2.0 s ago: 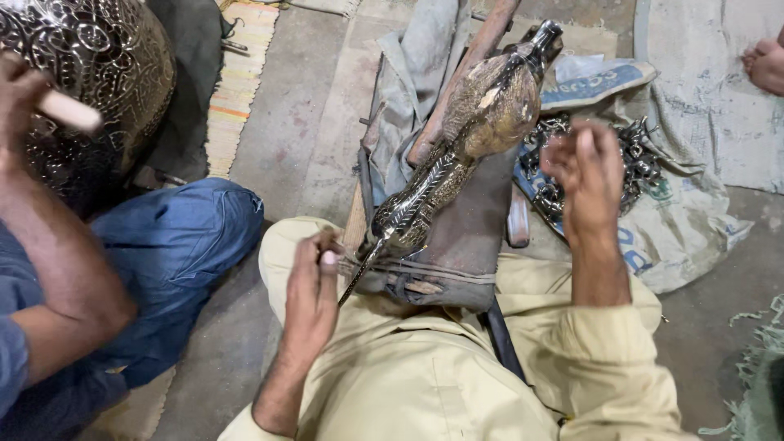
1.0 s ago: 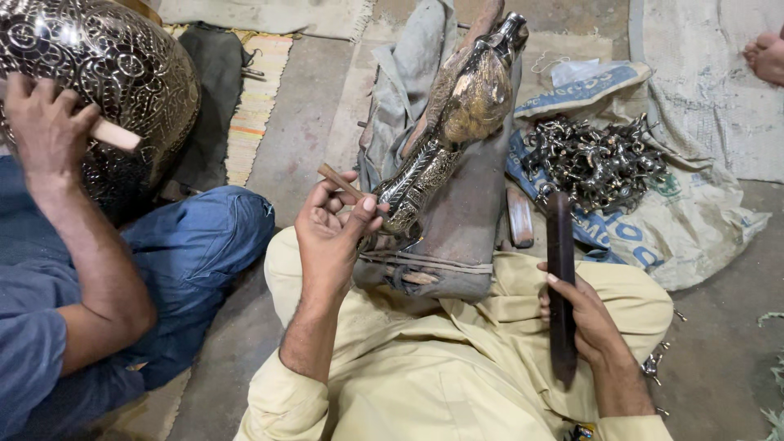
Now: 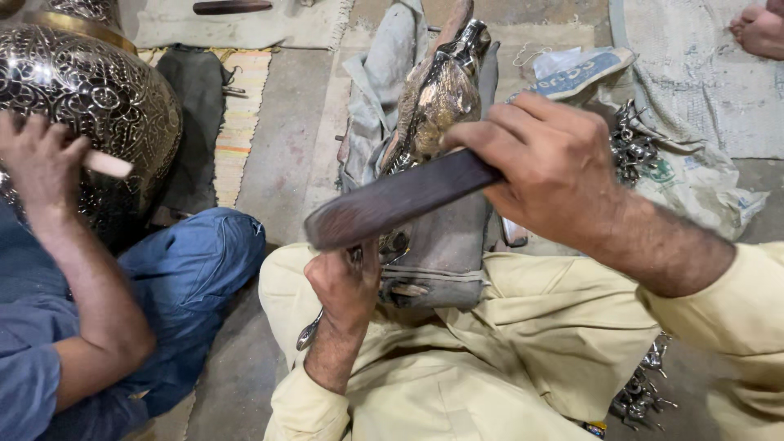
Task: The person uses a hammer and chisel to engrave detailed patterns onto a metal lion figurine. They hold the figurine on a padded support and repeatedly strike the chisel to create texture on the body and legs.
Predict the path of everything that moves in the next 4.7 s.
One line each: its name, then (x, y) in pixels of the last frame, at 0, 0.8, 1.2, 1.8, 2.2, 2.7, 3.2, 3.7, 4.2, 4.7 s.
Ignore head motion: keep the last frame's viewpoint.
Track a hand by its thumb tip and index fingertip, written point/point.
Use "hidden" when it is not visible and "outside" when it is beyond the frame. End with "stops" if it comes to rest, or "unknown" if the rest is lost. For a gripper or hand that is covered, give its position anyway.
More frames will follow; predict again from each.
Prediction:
dark wooden mallet stick: (453, 178) (528, 104) (475, 128) (552, 107) (532, 119) (501, 130) (522, 127) (468, 139) (483, 142) (506, 119)
small orange-brown chisel: (355, 252) (355, 239) (356, 225) (360, 250) (362, 240) (365, 225) (359, 250) (352, 252) (355, 248) (358, 244)
left hand: (370, 230)/(350, 213) (378, 219)/(349, 205) (379, 219)/(353, 209) (377, 228)/(352, 214) (377, 224)/(357, 211) (382, 218)/(364, 210) (381, 225)/(360, 219) (374, 219)/(351, 208) stops
right hand: (472, 167)/(458, 137) (471, 136)/(457, 121) (474, 137)/(461, 109) (487, 133)/(479, 115) (488, 135)/(471, 120) (490, 137)/(471, 108) (487, 134)/(485, 114) (482, 140)/(457, 113) (462, 140)/(463, 133) (471, 127)/(458, 114)

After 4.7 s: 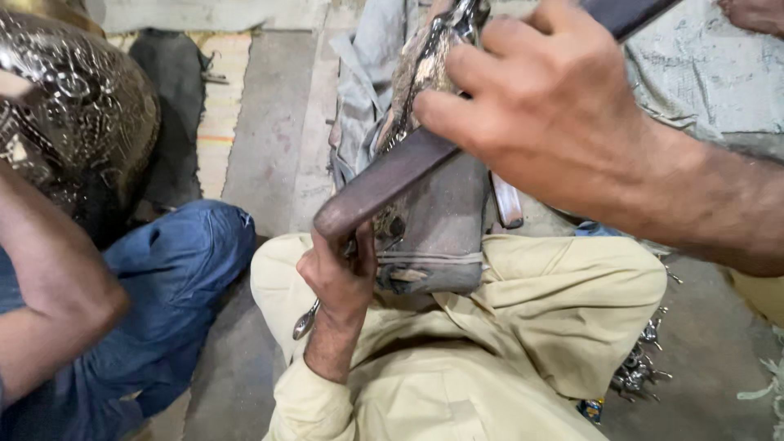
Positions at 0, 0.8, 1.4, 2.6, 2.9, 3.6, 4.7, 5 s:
dark wooden mallet stick: (502, 108) (491, 122) (480, 133) (506, 159) (506, 180) (498, 206) (509, 199) (524, 204)
small orange-brown chisel: (350, 246) (346, 260) hidden (292, 226) (361, 200) (413, 189) (424, 183) (425, 192)
left hand: (367, 222)/(342, 210) (360, 232)/(337, 226) (360, 244)/(339, 230) (318, 228)/(294, 216) (381, 217)/(387, 186) (404, 209)/(419, 171) (410, 206)/(426, 171) (408, 211)/(426, 180)
right hand: (462, 117)/(447, 104) (470, 125)/(448, 113) (419, 147)/(419, 135) (514, 172)/(499, 141) (497, 233)/(497, 203) (489, 237)/(507, 215) (497, 234)/(515, 206) (508, 225)/(530, 198)

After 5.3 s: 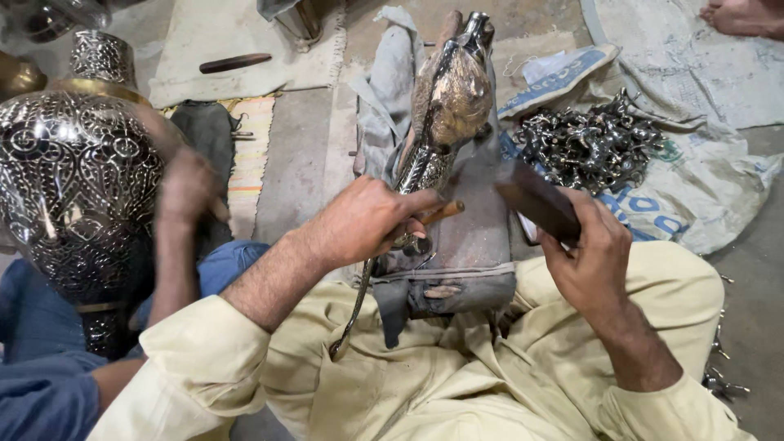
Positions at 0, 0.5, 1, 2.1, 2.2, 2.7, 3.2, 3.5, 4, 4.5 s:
dark wooden mallet stick: (545, 206) (540, 220) (577, 207) (530, 210) (537, 207) (580, 191) (529, 220) (576, 194) (542, 212) (546, 217)
small orange-brown chisel: (439, 214) (433, 216) (433, 221) (424, 220) (422, 219) (426, 221) (408, 213) (427, 220) stops
left hand: (424, 231)/(439, 202) (413, 236)/(435, 210) (419, 234)/(434, 204) (397, 237)/(421, 208) (404, 233)/(420, 205) (412, 238)/(428, 208) (406, 231)/(422, 202) (399, 235)/(427, 210) (394, 239)/(425, 209) (391, 236)/(422, 209)
right hand: (544, 233)/(549, 198) (544, 238)/(551, 204) (553, 231)/(561, 199) (548, 216)/(547, 183) (550, 217)/(549, 188) (554, 215)/(566, 187) (536, 247)/(543, 212) (536, 222)/(551, 193) (551, 228)/(548, 195) (550, 226)/(562, 197)

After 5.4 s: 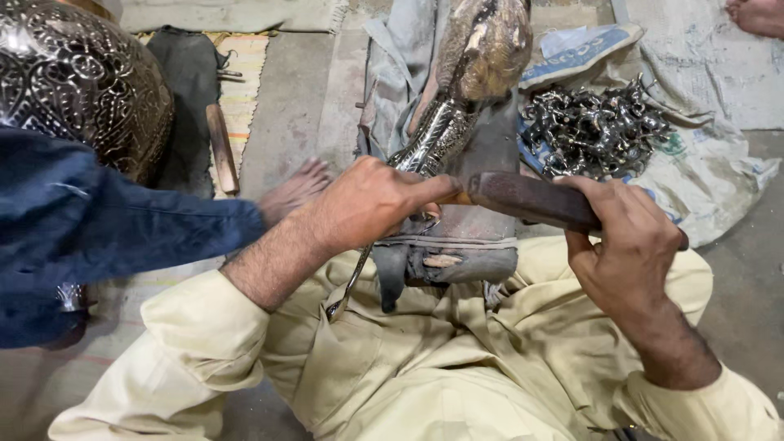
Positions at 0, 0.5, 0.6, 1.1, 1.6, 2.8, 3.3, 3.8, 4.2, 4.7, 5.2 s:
dark wooden mallet stick: (566, 208) (579, 204) (565, 211) (550, 208) (551, 185) (545, 166) (651, 128) (589, 138) (596, 138) (583, 124) (603, 149)
small orange-brown chisel: (446, 197) (452, 200) (453, 202) (375, 166) (402, 200) hidden (388, 228) (391, 181) (399, 183) (424, 185) (418, 184)
left hand: (414, 204)/(450, 190) (424, 211)/(450, 186) (415, 210)/(446, 189) (387, 187)/(370, 154) (410, 204)/(402, 190) (405, 223)/(392, 205) (398, 216)/(388, 203) (408, 192)/(400, 171) (403, 199)/(412, 176) (402, 207)/(423, 175) (396, 208)/(424, 174)
right hand: (574, 218)/(574, 186) (577, 219)/(591, 190) (576, 216)/(596, 192) (547, 246)/(565, 225) (557, 200)/(555, 162) (575, 145)/(565, 109) (585, 131)/(578, 117) (591, 150)/(580, 116) (581, 138)/(580, 111) (580, 152)/(575, 115) (593, 167)/(583, 132)

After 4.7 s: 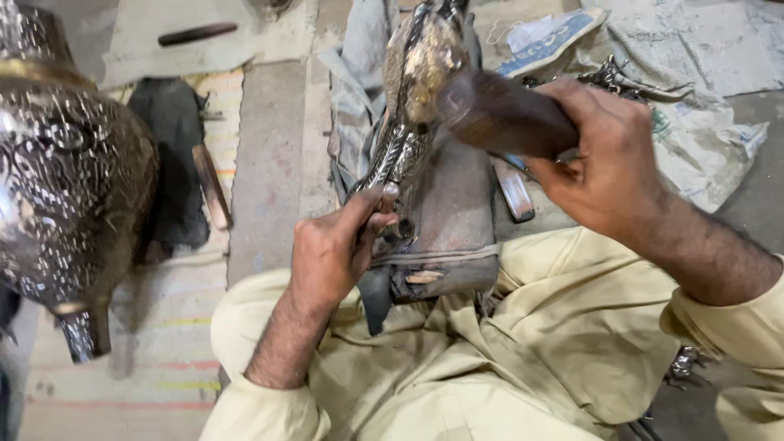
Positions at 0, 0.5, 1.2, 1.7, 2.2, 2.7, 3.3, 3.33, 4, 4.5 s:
dark wooden mallet stick: (521, 123) (548, 143) (512, 161) (510, 147) (559, 111) (517, 166) (520, 204) (517, 204) (512, 197) (512, 192)
small orange-brown chisel: (385, 198) (379, 197) (404, 184) (405, 178) (402, 188) (403, 184) (427, 187) stops
left hand: (368, 221)/(379, 189) (363, 222)/(381, 189) (403, 207)/(402, 172) (394, 204)/(394, 173) (398, 205)/(397, 176) (397, 210)/(398, 178) (416, 209)/(425, 172) (416, 210)/(427, 173) (412, 216)/(425, 180) (413, 210)/(425, 182)
right hand: (524, 149)/(510, 115) (543, 161)/(524, 129) (518, 180)/(520, 156) (525, 168)/(524, 137) (517, 165)/(528, 142) (525, 180)/(526, 152) (505, 231)/(501, 200) (502, 233)/(501, 201) (513, 209)/(529, 186) (515, 222)/(530, 195)

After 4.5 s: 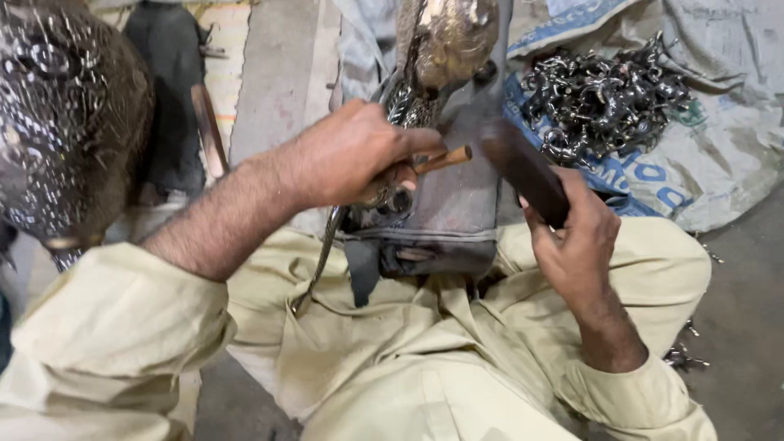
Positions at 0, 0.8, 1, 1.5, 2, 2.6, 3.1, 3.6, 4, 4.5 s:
dark wooden mallet stick: (529, 175) (523, 207) (528, 190) (526, 205) (580, 212) (541, 214) (570, 220) (564, 205) (528, 210) (523, 217)
small orange-brown chisel: (440, 162) (442, 167) (457, 166) (459, 175) (455, 182) (455, 180) (453, 187) (460, 167) (464, 173) (460, 163)
left hand: (419, 186)/(436, 156) (430, 189)/(445, 148) (434, 187)/(451, 157) (429, 194)/(457, 161) (425, 201)/(464, 165) (421, 201)/(458, 170) (428, 205)/(463, 173) (433, 196)/(454, 160) (431, 200)/(462, 167) (433, 183)/(452, 157)
right hand: (529, 208)/(549, 181) (533, 231)/(540, 193) (513, 230)/(527, 207) (518, 231)/(541, 209) (522, 230)/(544, 208) (521, 238)/(542, 217) (523, 240)/(542, 220) (522, 235)/(540, 218) (524, 236)/(549, 215) (526, 248)/(542, 220)

